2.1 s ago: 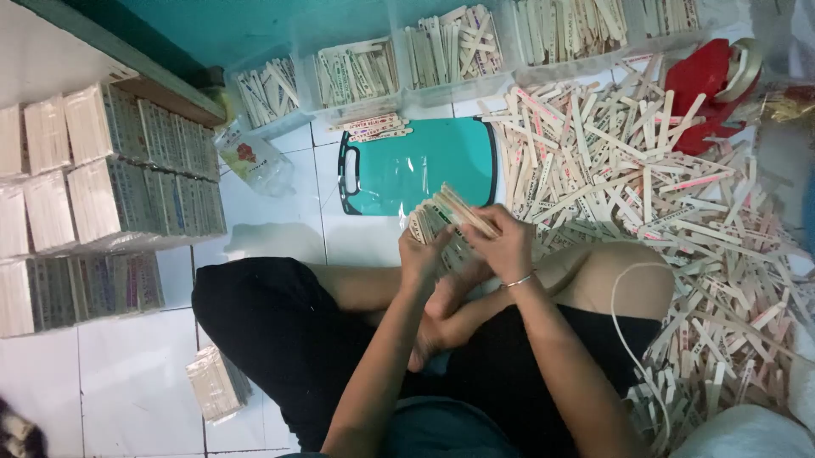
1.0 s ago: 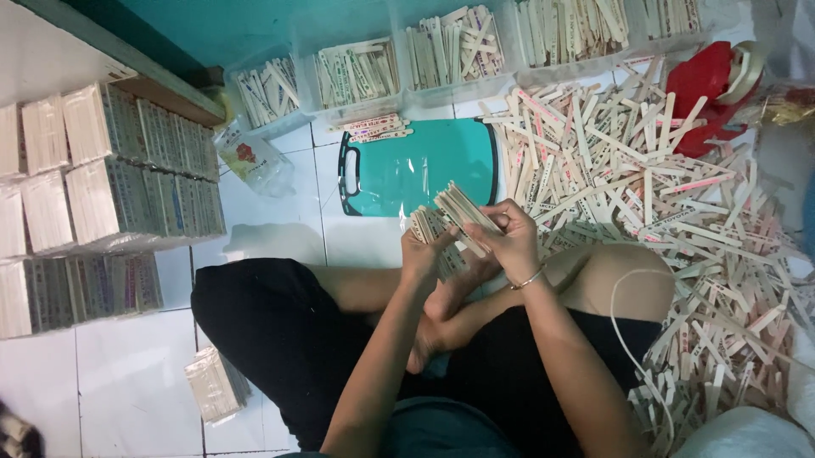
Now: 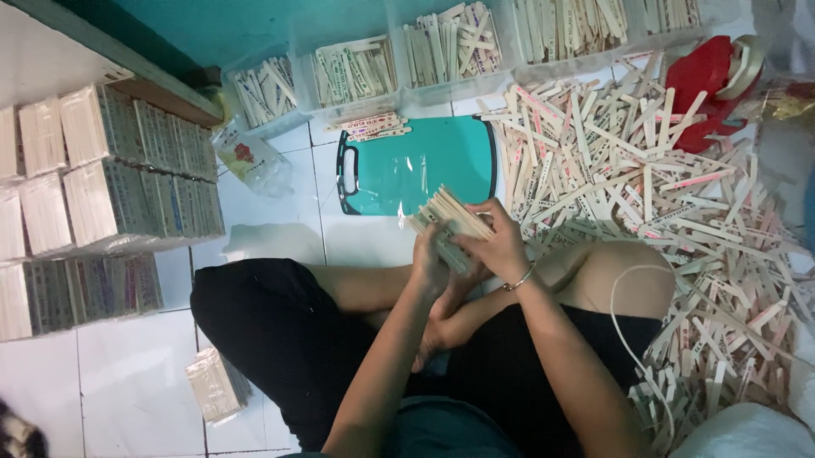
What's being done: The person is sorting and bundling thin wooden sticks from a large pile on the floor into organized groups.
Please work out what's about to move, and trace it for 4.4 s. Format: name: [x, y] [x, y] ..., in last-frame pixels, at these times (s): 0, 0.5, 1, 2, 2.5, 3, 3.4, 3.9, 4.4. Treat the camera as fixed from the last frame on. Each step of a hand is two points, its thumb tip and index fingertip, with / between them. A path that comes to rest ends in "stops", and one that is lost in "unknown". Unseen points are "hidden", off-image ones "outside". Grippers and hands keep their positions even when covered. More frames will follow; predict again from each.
bundle of wooden sticks: [452, 221] [461, 217] [459, 219] [466, 215] stops
left hand: [445, 217]/[439, 215] [456, 223]/[451, 223] [452, 221]/[453, 227] [457, 224]/[451, 233] [461, 229]/[453, 233] [466, 225]/[461, 222] [460, 226]/[460, 224] [465, 230]/[461, 226] [466, 226]/[455, 220]
right hand: [451, 236]/[463, 208] [458, 228]/[481, 204] [456, 230]/[475, 211] [463, 224]/[490, 201] [465, 226]/[491, 198] [469, 229]/[495, 202] [463, 231]/[488, 202] [471, 227]/[496, 200] [465, 233]/[492, 203]

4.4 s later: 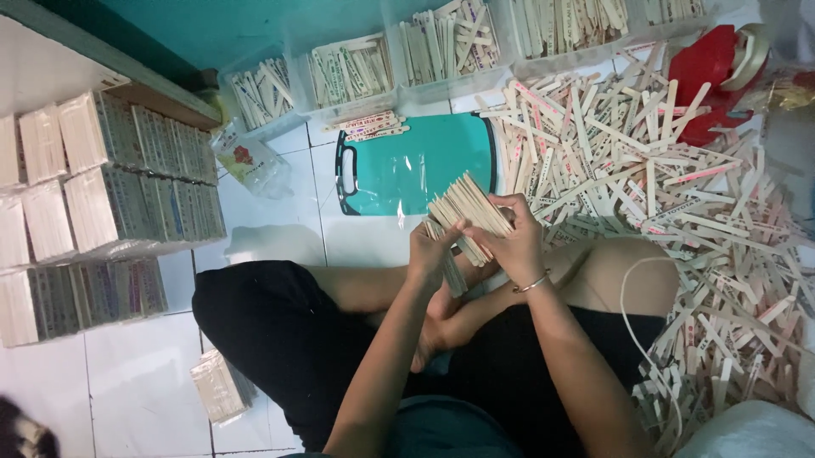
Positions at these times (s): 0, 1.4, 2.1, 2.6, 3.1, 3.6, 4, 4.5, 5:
bundle of wooden sticks: [467, 214] [475, 207] [531, 183] [534, 182] [518, 190] [464, 199] [452, 194] [446, 182] [455, 188]
clear plastic sleeve: [411, 183] [411, 183] [411, 183] [411, 183] [411, 183] [411, 183] [411, 183] [380, 200] [390, 201]
left hand: [465, 222]/[454, 216] [442, 203]/[454, 222] [506, 198]/[509, 188] [509, 202]/[500, 188] [500, 208]/[499, 200] [456, 192]/[451, 178] [438, 173]/[442, 181] [450, 199]/[422, 164] [456, 213]/[453, 164]
right hand: [464, 230]/[491, 198] [460, 236]/[491, 191] [520, 208]/[562, 174] [522, 208]/[566, 170] [502, 221]/[545, 175] [463, 231]/[484, 181] [452, 211]/[455, 175] [459, 206]/[452, 169] [462, 207]/[454, 166]

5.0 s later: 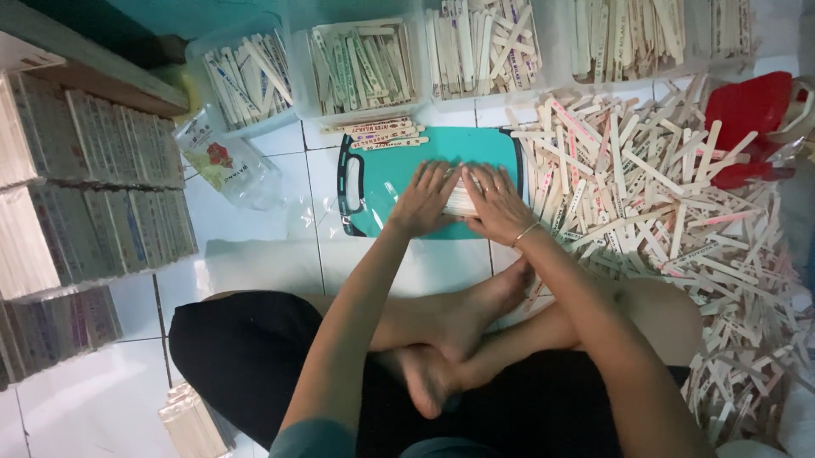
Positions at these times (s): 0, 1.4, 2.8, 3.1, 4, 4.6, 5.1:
bundle of wooden sticks: [460, 192] [473, 184] [477, 167] [483, 161] [460, 190] [454, 221] [451, 209]
clear plastic sleeve: [382, 206] [382, 206] hidden hidden [385, 169] [403, 174] [400, 186]
left hand: [457, 220]/[460, 165] [457, 209]/[469, 162] [410, 259]/[419, 240] [400, 252]/[405, 243] [402, 207]/[402, 206] [417, 212]/[420, 199] [409, 224]/[420, 212]
right hand: [465, 214]/[462, 167] [539, 175]/[540, 140] [478, 195]/[495, 148] [482, 189]/[504, 144] [472, 221]/[466, 170] [464, 246]/[457, 200] [456, 234]/[454, 189]

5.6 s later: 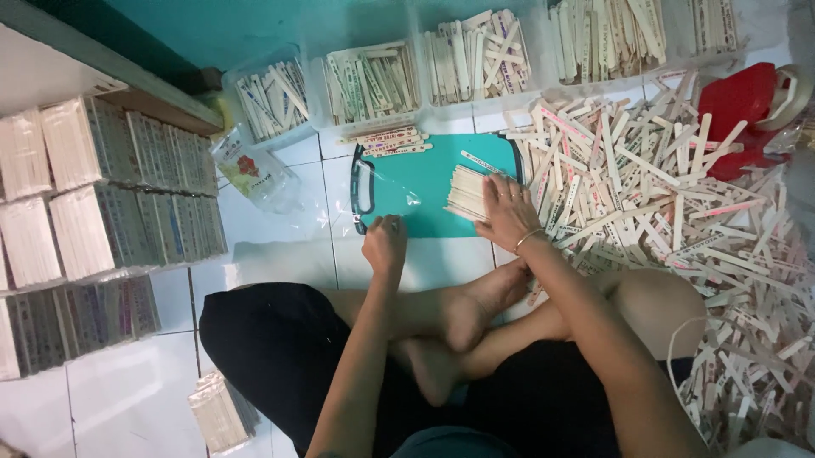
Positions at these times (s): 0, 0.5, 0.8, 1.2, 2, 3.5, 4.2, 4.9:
bundle of wooden sticks: [475, 195] [473, 196] [463, 212] [452, 225] [435, 220] [426, 202] [418, 207] [418, 213]
clear plastic sleeve: [392, 195] [395, 188] [404, 188] [412, 191] [428, 214] [433, 202] [427, 206] [427, 213]
wooden stick with dark print: [484, 164] [484, 164] [484, 164] [484, 164] [484, 164] [484, 164] [493, 176] [498, 179]
wooden stick with pink print: hidden [479, 175] [482, 175] [482, 175] [482, 175] [482, 175] [495, 182] [467, 210]
left hand: [397, 226]/[398, 223] [396, 223]/[399, 221] [403, 222]/[405, 219] [419, 232]/[422, 230] [425, 244]/[427, 208] [455, 221]/[446, 185] [447, 226]/[425, 187] [448, 234]/[427, 189]
right hand: [478, 223]/[486, 178] [475, 224]/[480, 181] [471, 239]/[465, 194] [462, 250]/[452, 207] [451, 239]/[445, 207] [458, 202]/[462, 192] [513, 193]/[512, 186] [482, 211]/[480, 209]

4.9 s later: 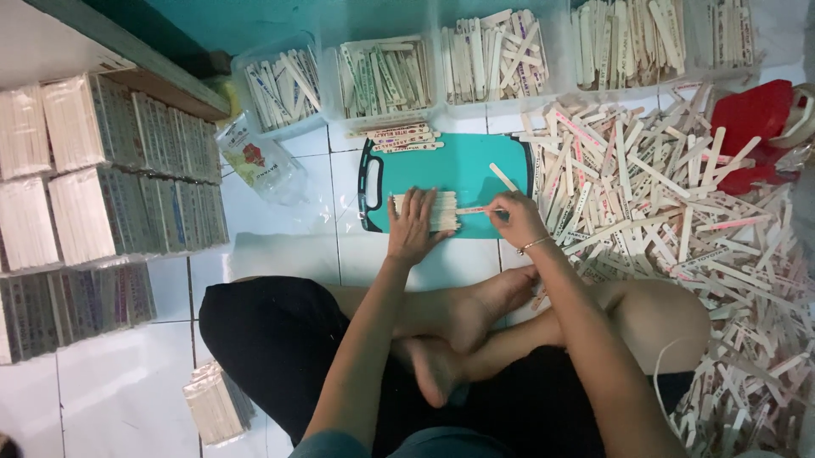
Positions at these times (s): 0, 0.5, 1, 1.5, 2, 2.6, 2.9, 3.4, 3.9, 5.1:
bundle of wooden sticks: [425, 211] [436, 219] [439, 219] [435, 210] [435, 209] [439, 210] [438, 207] [438, 205] stops
small handful of wooden sticks: hidden hidden hidden hidden hidden hidden hidden hidden [521, 42] [501, 37]
left hand: [455, 234]/[436, 187] [461, 247]/[448, 198] [464, 245]/[459, 198] [466, 234]/[451, 189] [455, 214]/[449, 185] [462, 213]/[459, 185] [460, 212]/[456, 183] [461, 209]/[457, 180] stops
right hand: [490, 212]/[488, 210] [484, 202]/[484, 204] [479, 211]/[481, 184] [474, 219]/[477, 202] [469, 211]/[474, 185] [467, 205]/[479, 169] [472, 216]/[481, 187] [482, 195]/[486, 179] [503, 67]/[521, 66] [508, 55]/[514, 56]

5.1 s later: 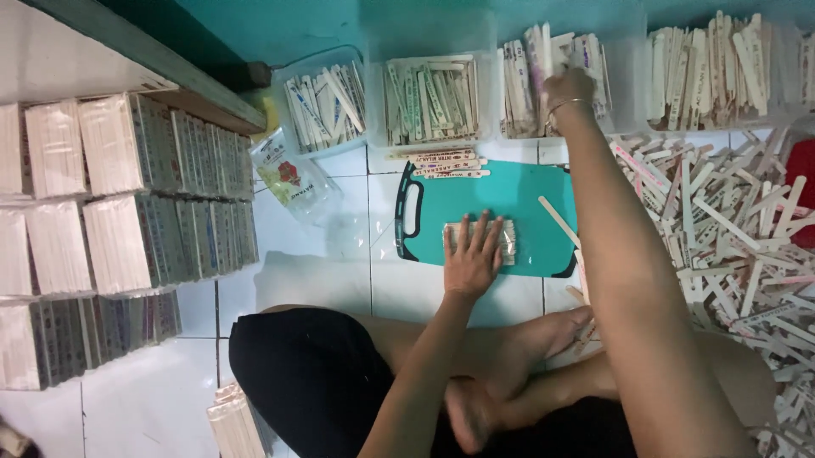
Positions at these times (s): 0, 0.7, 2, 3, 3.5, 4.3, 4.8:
small handful of wooden sticks: [550, 57] [455, 199] stops
single printed wooden stick: hidden hidden hidden [471, 194] [555, 231] [580, 212] [580, 212]
single pale wooden stick: hidden hidden hidden hidden hidden [479, 192] [544, 243]
left hand: [501, 250]/[498, 218] [504, 257]/[501, 235] [497, 269]/[491, 227] [506, 278]/[490, 227] [510, 279]/[488, 228] stops
right hand: [559, 80]/[564, 81] [481, 197]/[469, 187] [580, 239]/[567, 240] [482, 208]/[482, 206] [578, 250]/[570, 234] [488, 207]/[492, 202] [567, 253]/[561, 244]

